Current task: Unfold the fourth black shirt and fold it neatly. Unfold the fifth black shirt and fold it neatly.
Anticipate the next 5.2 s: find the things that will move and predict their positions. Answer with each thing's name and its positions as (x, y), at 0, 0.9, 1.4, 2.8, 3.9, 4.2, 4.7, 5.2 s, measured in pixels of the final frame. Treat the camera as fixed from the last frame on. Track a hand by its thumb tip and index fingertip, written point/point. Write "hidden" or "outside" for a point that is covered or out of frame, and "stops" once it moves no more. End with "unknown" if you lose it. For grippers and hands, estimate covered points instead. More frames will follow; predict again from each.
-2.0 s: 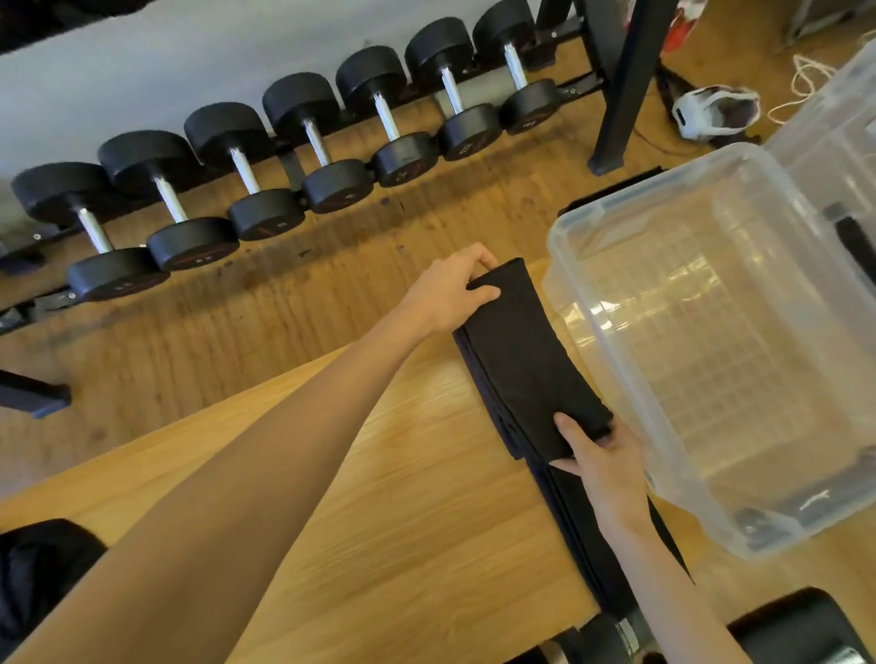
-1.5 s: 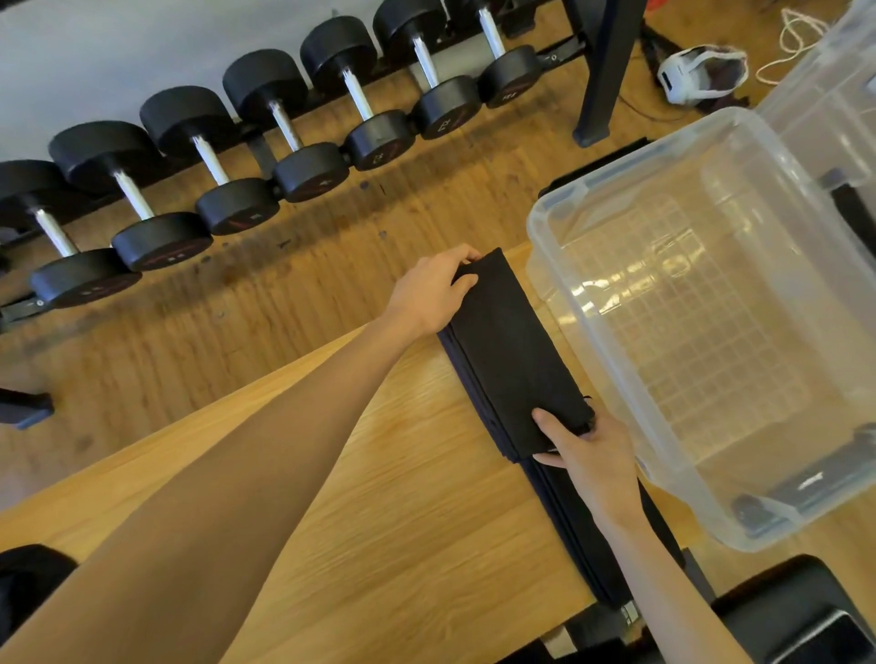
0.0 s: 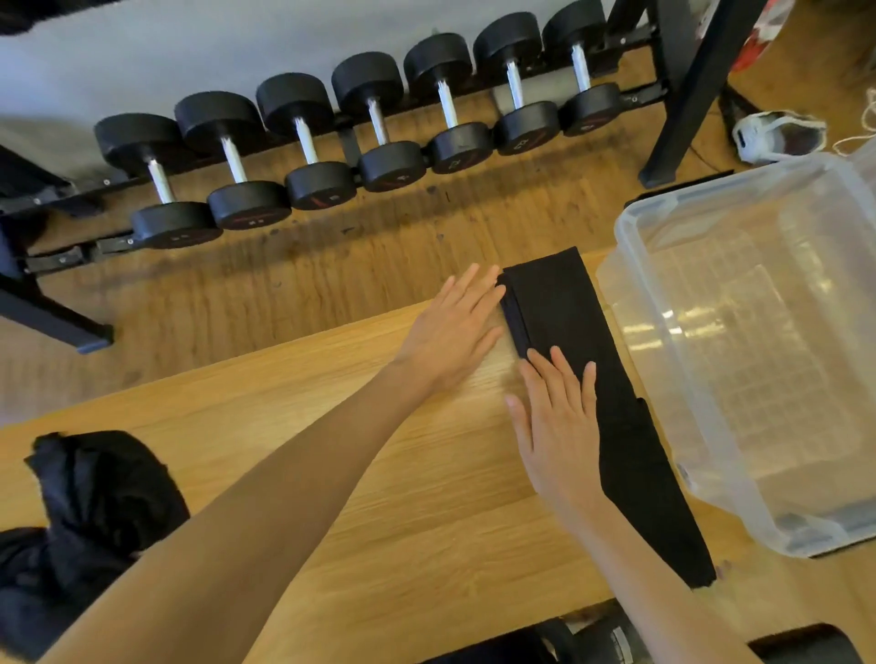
black sleeveless shirt: (85, 527) (85, 527) (85, 527) (115, 565) (62, 584) (82, 589) (77, 610) (85, 618)
left hand: (498, 324)/(499, 281) (145, 493)/(145, 452) (18, 599)/(11, 556) (37, 586)/(56, 558) (30, 612)/(45, 597) (18, 610)/(30, 595) (32, 595)/(48, 540) (22, 622)/(16, 610)
right hand: (513, 388)/(526, 361) (221, 499)/(247, 480) (81, 554)/(93, 547) (103, 516)/(105, 518) (69, 585)/(13, 573) (73, 587)/(13, 582) (77, 580)/(10, 598) (116, 556)/(55, 565)

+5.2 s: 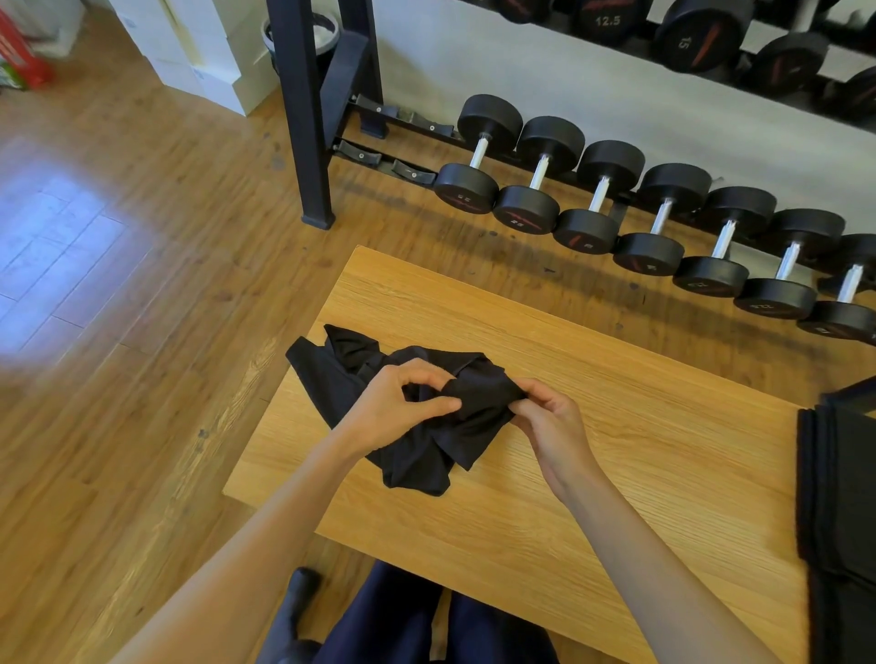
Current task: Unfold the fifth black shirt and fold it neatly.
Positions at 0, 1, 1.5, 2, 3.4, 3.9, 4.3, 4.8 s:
black sleeveless shirt: (424, 427) (384, 396) (401, 392) (411, 413) (378, 393) (393, 383) (454, 381) (577, 373)
left hand: (454, 404)/(458, 394) (310, 318)/(329, 321) (313, 323)/(333, 329) (421, 379)/(439, 372) (319, 322)/(316, 316) (327, 325)/(337, 326) (352, 302)/(361, 300) (475, 276)/(476, 275)
right hand: (509, 405)/(491, 383) (451, 388)/(457, 403) (482, 357)/(472, 366) (451, 380)/(438, 370) (458, 400)/(452, 375) (529, 363)/(524, 356) (634, 372)/(634, 365) (776, 398)/(777, 392)

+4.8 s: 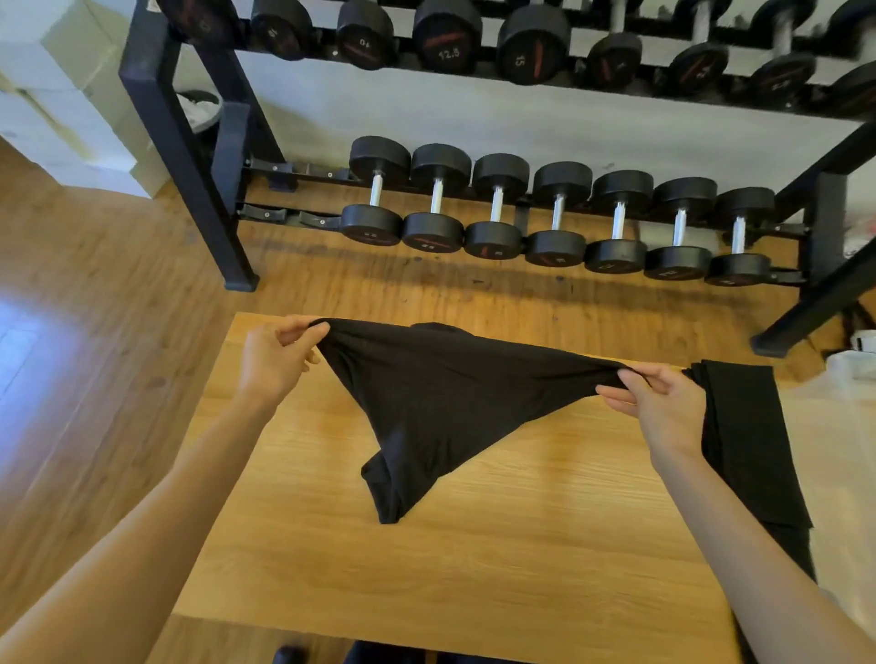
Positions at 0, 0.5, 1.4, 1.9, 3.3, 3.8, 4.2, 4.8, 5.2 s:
black sleeveless shirt: (438, 394) (521, 289) (562, 273) (518, 346) (480, 420) (483, 423) (490, 424) (463, 405) (458, 415)
left hand: (322, 325)/(325, 322) (386, 215)/(382, 208) (381, 206)/(376, 198) (346, 319)/(354, 315) (319, 454)/(322, 444) (590, 568)/(590, 516) (562, 525)/(561, 520) (454, 447)/(425, 457) (372, 404)/(381, 413)
right hand: (626, 372)/(624, 367) (718, 264)/(716, 252) (755, 240)/(752, 223) (711, 369)/(707, 355) (594, 535)/(589, 531) (567, 537)/(577, 530) (573, 512)/(568, 506) (487, 463)/(487, 446) (527, 461)/(523, 469)

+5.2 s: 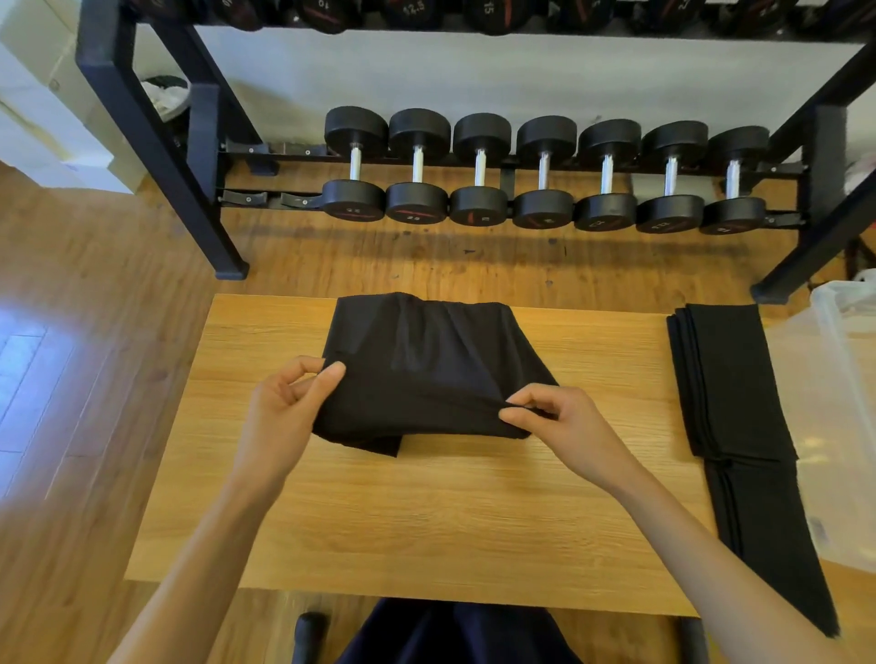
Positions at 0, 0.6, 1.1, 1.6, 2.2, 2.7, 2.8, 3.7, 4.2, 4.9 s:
black sleeveless shirt: (427, 372) (422, 413) (416, 391) (423, 391) (418, 387) (463, 274) (471, 258) (512, 207) (481, 340) (468, 442)
left hand: (339, 367)/(350, 375) (331, 407)/(338, 431) (458, 449)/(446, 427) (381, 386)/(370, 370) (349, 341)/(354, 338) (348, 189)/(349, 182) (353, 163)/(351, 158) (315, 124)/(318, 111) (284, 321)/(294, 308) (275, 537)/(279, 554)
right hand: (501, 413)/(497, 421) (479, 457)/(472, 475) (454, 418)/(442, 437) (501, 446)/(499, 437) (572, 353)/(559, 355) (663, 240)/(653, 228) (677, 219)/(668, 205) (731, 179)/(727, 161) (702, 360)/(694, 339) (692, 571)/(677, 561)

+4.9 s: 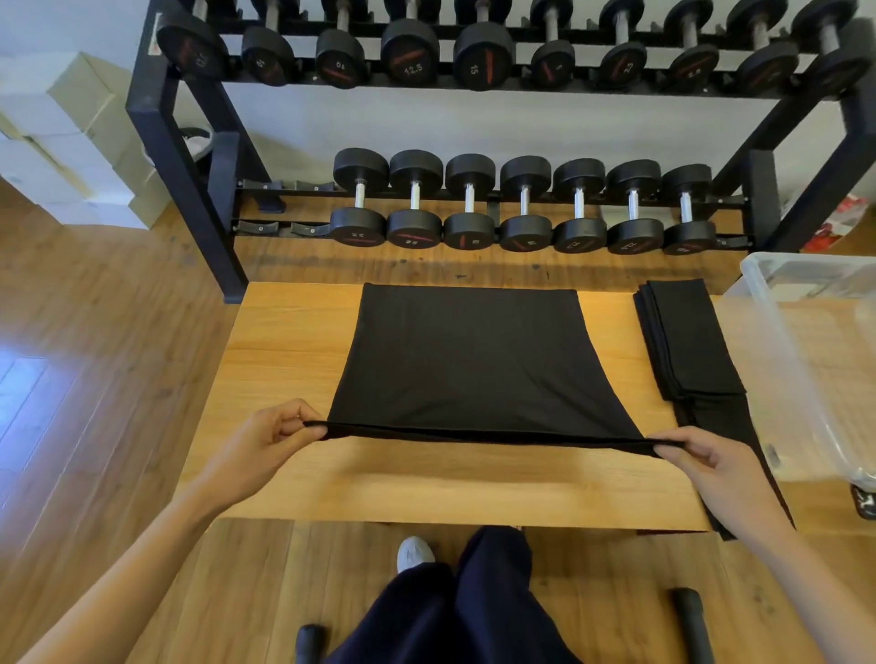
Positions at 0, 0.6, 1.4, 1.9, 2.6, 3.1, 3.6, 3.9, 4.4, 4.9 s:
black sleeveless shirt: (476, 363) (471, 423) (481, 352) (473, 335) (473, 353) (471, 358) (471, 389) (478, 410) stops
left hand: (324, 430)/(328, 440) (301, 536)/(307, 535) (343, 309)/(346, 320) (362, 257)/(361, 270) (363, 298)/(358, 288) (412, 403)/(394, 376) (412, 453)/(392, 425) (419, 482)/(399, 447) (465, 443)/(458, 407) (461, 402)/(450, 371)
right hand: (658, 448)/(646, 438) (691, 558)/(676, 551) (646, 325)/(633, 324) (596, 271)/(589, 269) (581, 302)/(582, 291) (520, 410)/(528, 384) (528, 451)/(537, 427) (535, 477)/(546, 454) (504, 443)/(507, 425) (550, 409)/(554, 381)

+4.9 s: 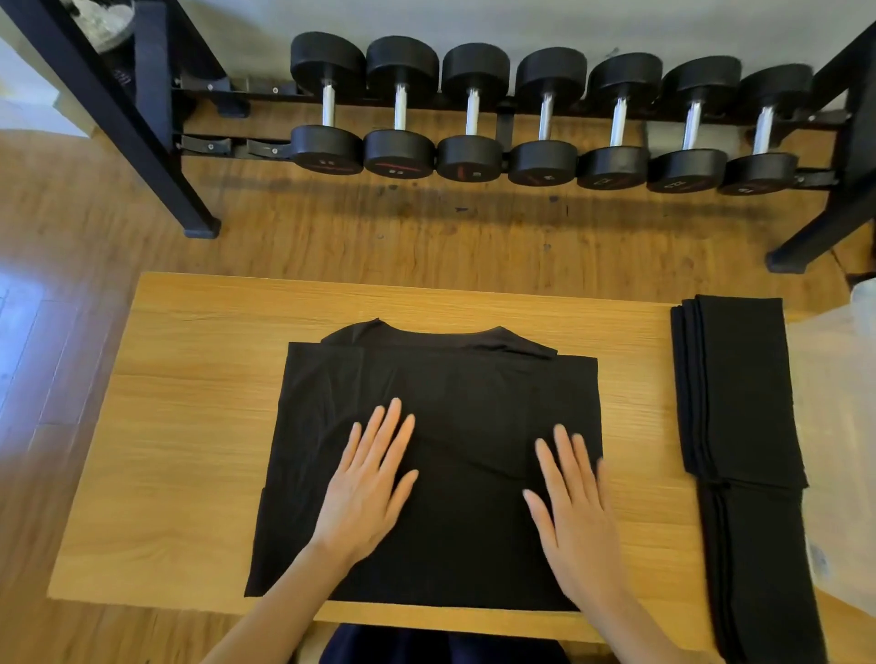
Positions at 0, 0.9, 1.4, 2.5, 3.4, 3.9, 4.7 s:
black sleeveless shirt: (438, 468) (462, 468) (460, 464) (458, 463) (437, 467) (435, 471) (438, 438)
left hand: (413, 467)/(405, 416) (508, 324)/(503, 325) (511, 312)/(497, 304) (431, 362)/(427, 329) (307, 355)/(294, 349) (287, 354)/(296, 350) (301, 316)/(308, 315)
right hand: (529, 487)/(541, 440) (548, 346)/(546, 341) (544, 325)/(545, 319) (573, 351)/(587, 329) (574, 366)/(585, 374) (606, 377)/(609, 373) (592, 326)/(595, 330)

